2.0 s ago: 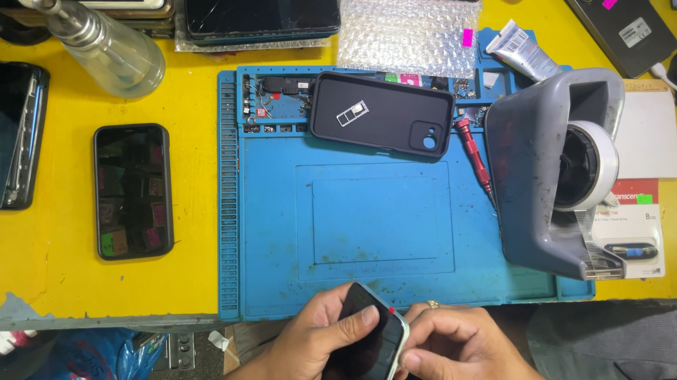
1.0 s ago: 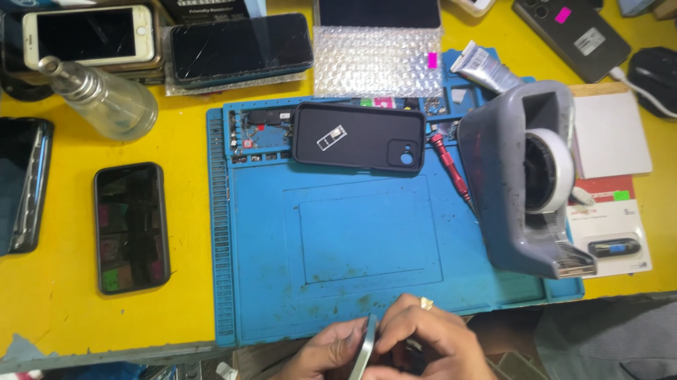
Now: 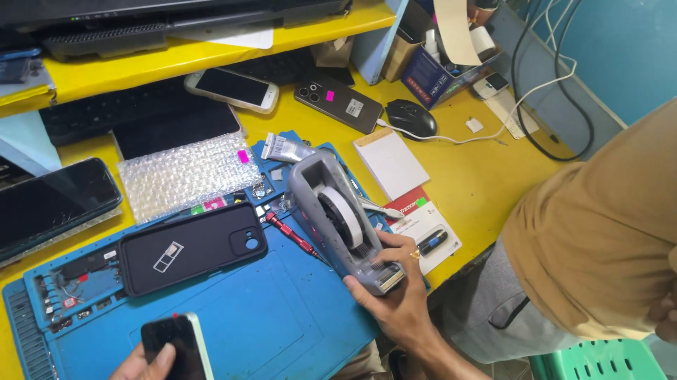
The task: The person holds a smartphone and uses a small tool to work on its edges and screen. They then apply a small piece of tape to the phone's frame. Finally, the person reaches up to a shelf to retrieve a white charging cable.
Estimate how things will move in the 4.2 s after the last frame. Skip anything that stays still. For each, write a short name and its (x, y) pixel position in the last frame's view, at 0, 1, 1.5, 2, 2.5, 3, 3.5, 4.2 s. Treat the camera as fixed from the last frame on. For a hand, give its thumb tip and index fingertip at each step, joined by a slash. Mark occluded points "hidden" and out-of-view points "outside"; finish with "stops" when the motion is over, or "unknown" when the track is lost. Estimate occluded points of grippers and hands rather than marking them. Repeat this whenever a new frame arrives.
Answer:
smartphone with pale green frame: (178, 354) (191, 353) outside outside outside outside stops
gray tape dispenser: (341, 222) (405, 160) (416, 160) stops
razor blade: hidden hidden hidden hidden hidden (254, 370) outside outside
small red pull tab: (176, 316) (218, 333) (234, 367) outside (239, 375) outside outside outside
left hand: (169, 343)/(181, 327) (205, 350)/(213, 337) outside/(199, 379) outside outside outside outside outside
right hand: (351, 282)/(374, 262) (428, 177)/(437, 176) (324, 208)/(308, 193) (266, 289)/(251, 288) (291, 226)/(279, 215) (261, 365)/(255, 355) (253, 377)/(246, 364) (252, 379)/(243, 370)

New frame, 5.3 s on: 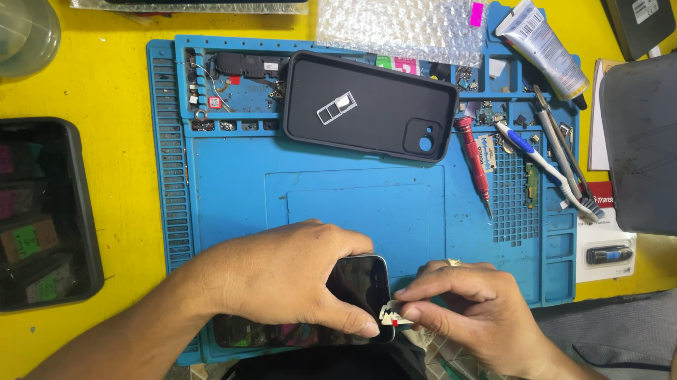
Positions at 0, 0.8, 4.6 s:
razor blade: (394, 315) (401, 322) (433, 203)
small red pull tab: (395, 322) hidden (401, 298)
right hand: (404, 315)/(399, 298) (413, 321)/(407, 309) outside

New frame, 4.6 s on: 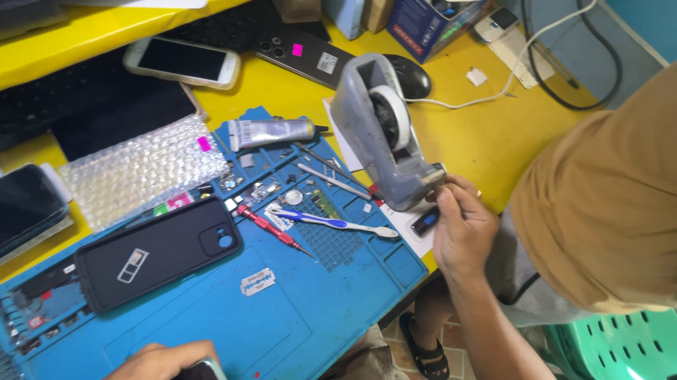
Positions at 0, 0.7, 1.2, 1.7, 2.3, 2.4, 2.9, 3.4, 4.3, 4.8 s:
smartphone with pale green frame: hidden outside outside outside outside outside outside outside (43, 339) (70, 343)
right hand: (445, 191)/(442, 190) outside outside outside outside outside outside outside (93, 286)/(41, 349) (114, 303)/(70, 329)

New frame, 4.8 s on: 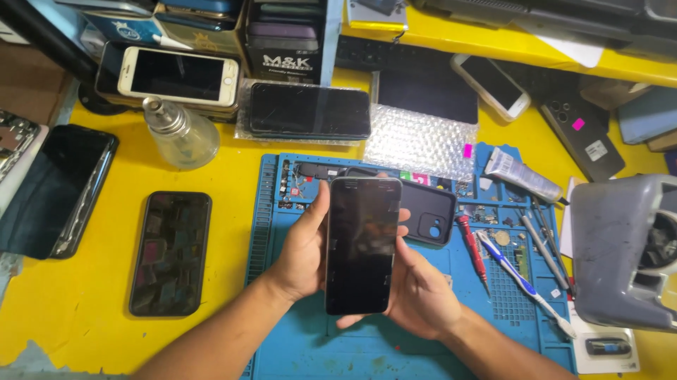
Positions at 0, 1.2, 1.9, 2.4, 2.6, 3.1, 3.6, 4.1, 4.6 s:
smartphone with pale green frame: (362, 246) (357, 241) (362, 248) (362, 248) (361, 249) (361, 248) (409, 224) (504, 173) (484, 190)
SIM card tray: hidden hidden hidden hidden hidden hidden hidden (385, 200) (381, 230)
left hand: (323, 185)/(392, 190) (315, 182)/(383, 179) (320, 189)/(388, 187) (321, 190)/(388, 187) (322, 190)/(389, 187) (320, 188)/(387, 185) (369, 214)/(392, 208) (387, 206)/(385, 195) (392, 214)/(396, 214)
right hand: (399, 240)/(349, 232) (385, 260)/(343, 258) (394, 247)/(351, 246) (394, 247)/(355, 248) (394, 246)/(352, 244) (396, 243)/(352, 250) (424, 249)/(394, 246) (519, 179)/(503, 155) (529, 181)/(454, 176)

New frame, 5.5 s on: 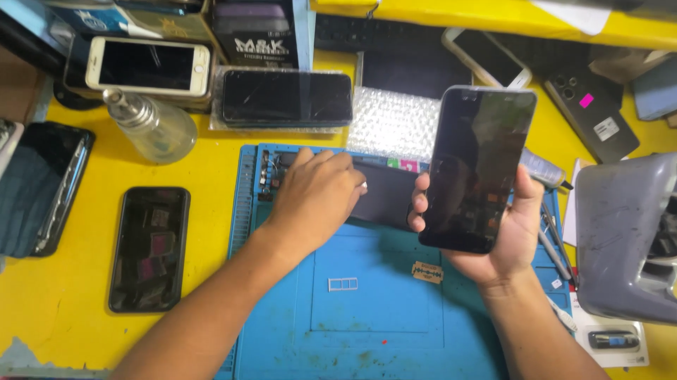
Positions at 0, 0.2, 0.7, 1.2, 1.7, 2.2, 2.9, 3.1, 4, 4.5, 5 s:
SIM card tray: (343, 284) (343, 284) (343, 284) (348, 289) hidden hidden hidden (354, 291) (356, 290) hidden hidden
small white SIM card: (363, 185) (360, 218) (351, 313) (351, 312) (351, 312) hidden hidden hidden hidden hidden hidden
left hand: (360, 189)/(353, 196) (359, 190)/(356, 194) (347, 311)/(339, 308) (318, 286)/(321, 309) (340, 293)/(326, 304) (341, 310)/(338, 329) (360, 305)/(346, 321) (350, 275)/(326, 294) (353, 290)/(342, 294) (358, 288)/(359, 295) (344, 280)/(376, 272)
right hand: (519, 166)/(442, 154) (517, 170)/(442, 159) (511, 177)/(436, 169) (510, 178)/(437, 164) (516, 178)/(441, 163) (511, 181)/(433, 168) (510, 176)/(430, 165) (510, 170)/(434, 159) (511, 168)/(437, 150) stops

